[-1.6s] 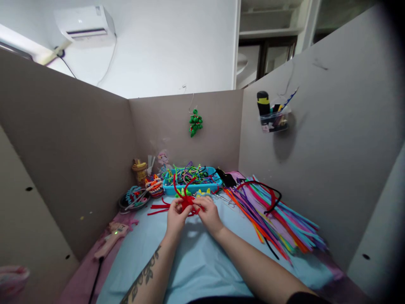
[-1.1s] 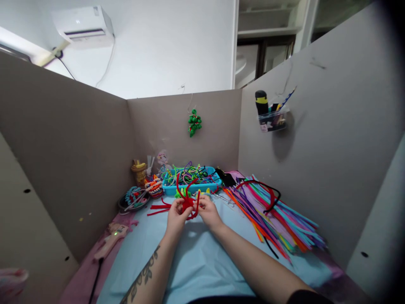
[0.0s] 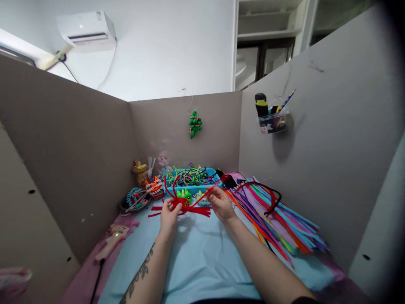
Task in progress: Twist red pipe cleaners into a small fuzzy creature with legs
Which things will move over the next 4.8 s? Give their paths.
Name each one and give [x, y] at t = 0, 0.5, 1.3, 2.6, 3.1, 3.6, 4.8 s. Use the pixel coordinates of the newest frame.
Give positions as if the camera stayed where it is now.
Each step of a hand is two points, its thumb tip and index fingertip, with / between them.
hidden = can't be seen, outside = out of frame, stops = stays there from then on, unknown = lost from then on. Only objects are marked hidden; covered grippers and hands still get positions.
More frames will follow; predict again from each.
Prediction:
red pipe cleaner creature: [179, 203] [188, 203] [190, 205] [194, 201] [191, 201] [189, 202] [192, 203]
left hand: [182, 203]/[175, 200] [190, 207]/[184, 202] [192, 209]/[188, 202] [194, 209]/[189, 206] [193, 206]/[188, 215] [194, 207]/[193, 211] [196, 210]/[195, 212]
right hand: [209, 195]/[207, 189] [193, 208]/[192, 207] [196, 203]/[197, 207] [199, 200]/[199, 203] [197, 202]/[198, 205] stops

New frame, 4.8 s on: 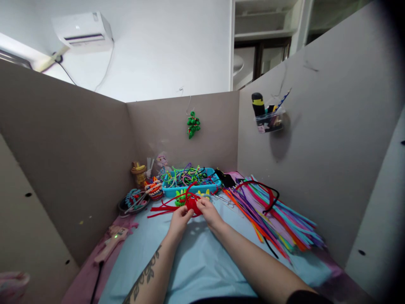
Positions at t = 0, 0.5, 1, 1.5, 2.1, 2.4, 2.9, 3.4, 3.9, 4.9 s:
red pipe cleaner creature: [191, 203] [188, 204] [190, 204] [192, 206] [187, 204] [188, 206] [190, 206] [191, 206] [184, 200] [187, 202]
left hand: [195, 210]/[194, 212] [193, 208]/[192, 209] [193, 209]/[191, 211] [194, 210]/[193, 213] [188, 209]/[187, 213] [189, 209]/[188, 213] [191, 210]/[191, 210] [192, 210]/[192, 210] [185, 204]/[183, 206] [189, 206]/[189, 209]
right hand: [196, 201]/[197, 207] [197, 201]/[197, 205] [203, 204]/[196, 192] [215, 191]/[209, 188] [209, 194]/[203, 192] [203, 199]/[198, 198] [205, 194]/[204, 194] [198, 201]/[201, 203] [191, 209]/[195, 214] [195, 206]/[193, 198]

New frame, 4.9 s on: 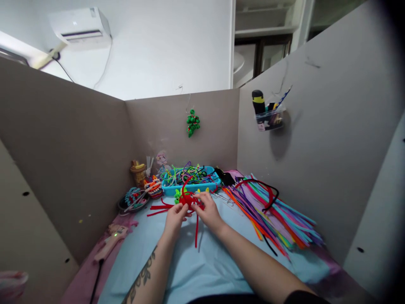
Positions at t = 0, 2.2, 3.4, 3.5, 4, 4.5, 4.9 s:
red pipe cleaner creature: [187, 200] [182, 200] [189, 202] [186, 200] [193, 206] [190, 203] [190, 203]
left hand: [189, 204]/[189, 208] [186, 202]/[186, 205] [191, 206]/[189, 211] [189, 204]/[187, 210] [195, 210]/[189, 218] [192, 207]/[189, 213] [193, 208]/[192, 212]
right hand: [195, 204]/[193, 197] [196, 202]/[192, 202] [197, 205]/[196, 205] [198, 204]/[194, 200] [199, 199]/[198, 199] [194, 202]/[196, 205] [194, 203]/[196, 208]

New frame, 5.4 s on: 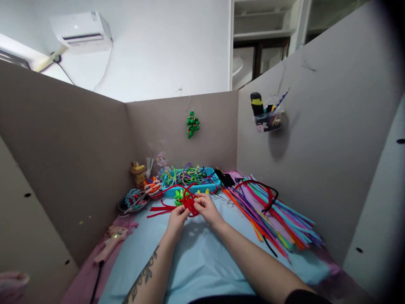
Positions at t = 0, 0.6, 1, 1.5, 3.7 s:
left hand: [192, 207]/[190, 213] [191, 206]/[186, 214] [191, 206]/[186, 214] [194, 209]/[192, 215] [182, 201]/[184, 204]

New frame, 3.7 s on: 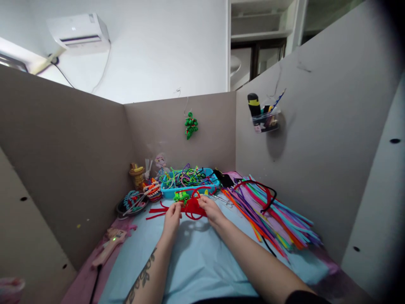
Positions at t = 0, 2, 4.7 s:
red pipe cleaner creature: [193, 205] [204, 198] [216, 196]
right hand: [197, 198]/[199, 206] [208, 192]/[208, 196] [223, 195]/[221, 199]

